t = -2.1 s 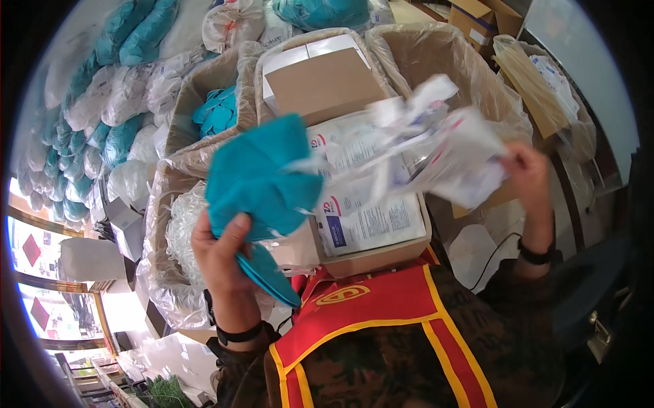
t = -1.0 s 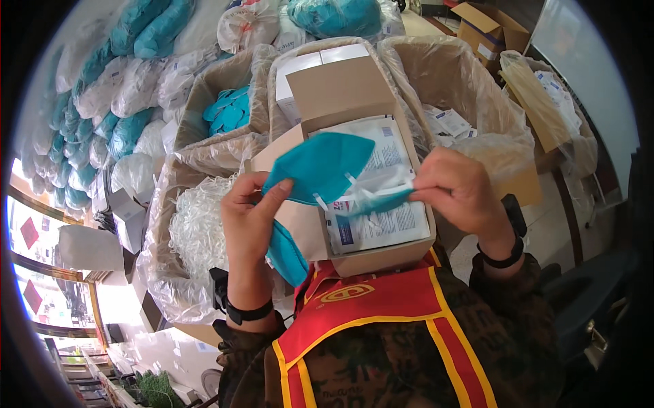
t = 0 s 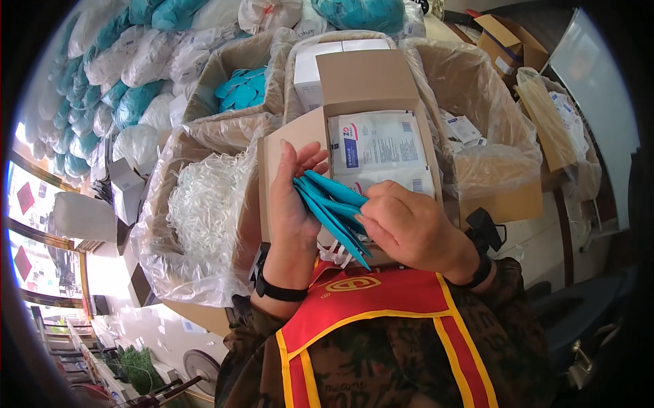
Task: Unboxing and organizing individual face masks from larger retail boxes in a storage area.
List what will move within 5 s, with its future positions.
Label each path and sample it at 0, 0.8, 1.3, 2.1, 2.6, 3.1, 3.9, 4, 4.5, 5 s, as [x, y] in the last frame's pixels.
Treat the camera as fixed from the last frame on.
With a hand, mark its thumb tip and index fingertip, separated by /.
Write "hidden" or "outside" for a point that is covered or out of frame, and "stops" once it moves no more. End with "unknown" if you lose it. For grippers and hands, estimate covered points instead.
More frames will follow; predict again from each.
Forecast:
stack of teal face masks: [333, 212] [316, 210] [247, 241] [345, 234] [355, 250] [316, 228] [319, 222] [310, 222] [325, 277] [313, 274]
white printed mask packet: [380, 184] [380, 184] [385, 205] [391, 176] [409, 190] [406, 206] [396, 224] [396, 226] [421, 229] [393, 221]
left hand: [276, 144]/[312, 151] [256, 160]/[275, 180] [193, 178]/[206, 198] [340, 174]/[338, 173] [354, 186]/[354, 186] [312, 161]/[316, 162] [314, 151]/[317, 155] [311, 149]/[314, 154] [360, 249]/[379, 212] [351, 240]/[346, 211]
right hand: [365, 221]/[367, 213] [352, 248]/[338, 199] [384, 196]/[381, 178] [406, 189]/[394, 160] [380, 196]/[384, 187] [409, 303]/[403, 297] [399, 295]/[401, 287] [412, 303]/[414, 295] [405, 211]/[408, 207] [405, 210]/[411, 186]

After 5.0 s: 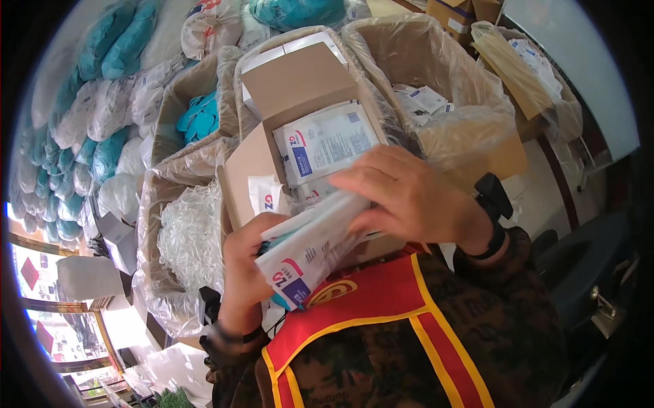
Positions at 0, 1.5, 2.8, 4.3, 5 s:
stack of teal face masks: [278, 296] [288, 211] [266, 152] [162, 248] [331, 283]
white printed mask packet: [312, 245] [419, 107] stops
left hand: [308, 255]/[296, 228] [266, 192]/[272, 181] [228, 215]/[248, 135] [178, 244]/[208, 207] [285, 284]/[309, 252]
right hand: [354, 214]/[351, 189] [352, 172]/[346, 161] [316, 169]/[295, 97] [354, 215]/[347, 204] [361, 242]/[361, 225]

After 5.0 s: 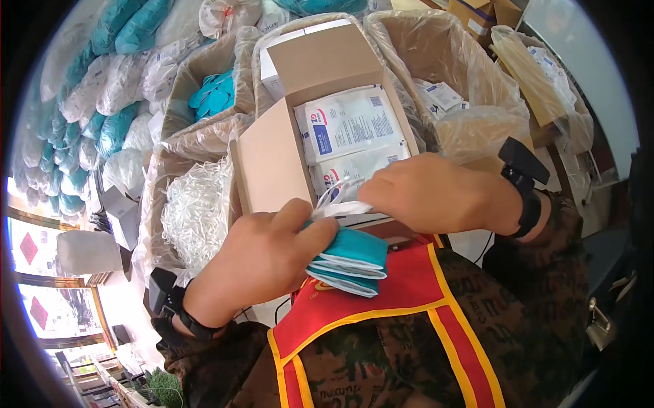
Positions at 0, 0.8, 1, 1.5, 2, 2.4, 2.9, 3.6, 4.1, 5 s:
stack of teal face masks: [347, 260] [223, 224] [272, 240] [336, 267] [325, 256] [216, 210] [178, 217] [167, 128] [326, 267] [210, 224]
left hand: [298, 259]/[328, 227] [211, 235]/[204, 222] [247, 250]/[250, 221] [297, 263]/[320, 242] [293, 255]/[310, 234] [206, 220]/[196, 199] [173, 196]/[201, 156] [154, 163]/[191, 109] [290, 270]/[300, 213] [206, 228]/[192, 206]
right hand: [381, 219]/[381, 203] [494, 242]/[502, 236] [470, 219]/[473, 222] [336, 204]/[327, 213] [372, 241]/[387, 251] [477, 203]/[484, 221] [350, 126]/[345, 159] [332, 252]/[335, 265] [381, 229]/[392, 228] [471, 218]/[477, 236]

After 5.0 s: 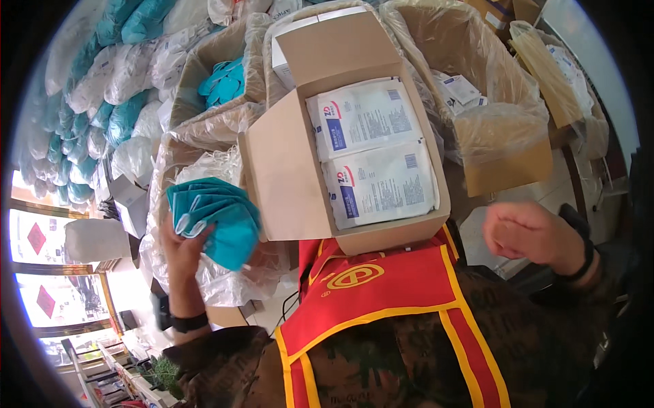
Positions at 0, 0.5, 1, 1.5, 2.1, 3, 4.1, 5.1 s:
stack of teal face masks: [217, 219] [195, 246] [198, 201] [218, 235] [313, 274] [293, 190] [392, 128] [360, 209]
white elastic mask straps: hidden hidden hidden hidden hidden hidden [368, 202] [370, 229]
left hand: [213, 224]/[199, 201] [216, 248]/[224, 207] [224, 263]/[236, 215] [223, 266]/[243, 219] [269, 262]/[281, 233] [285, 193]/[280, 170] [329, 191]/[317, 141] [335, 233]/[331, 204]
right hand: [490, 232]/[494, 250] [326, 154]/[318, 192] [324, 277]/[339, 279] [325, 207]/[310, 232] [398, 249]/[405, 263] [504, 227]/[501, 225] [419, 108]/[400, 90] [396, 252]/[389, 236]

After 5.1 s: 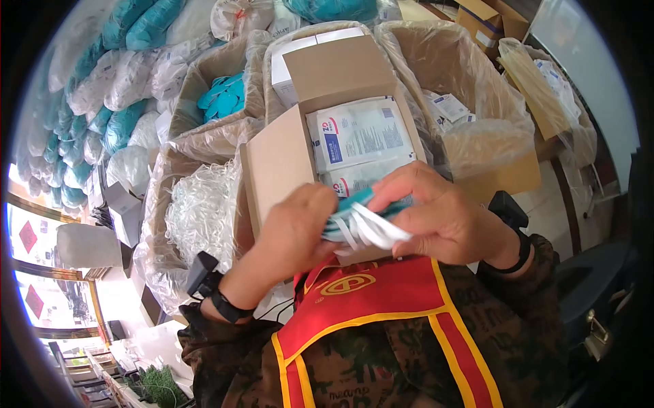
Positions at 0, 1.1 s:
stack of teal face masks: [360, 212] [277, 185]
white elastic mask straps: [370, 227] [436, 206]
left hand: [334, 239]/[331, 210] [258, 231]/[249, 217]
right hand: [394, 248]/[387, 234] [445, 172]/[430, 174]

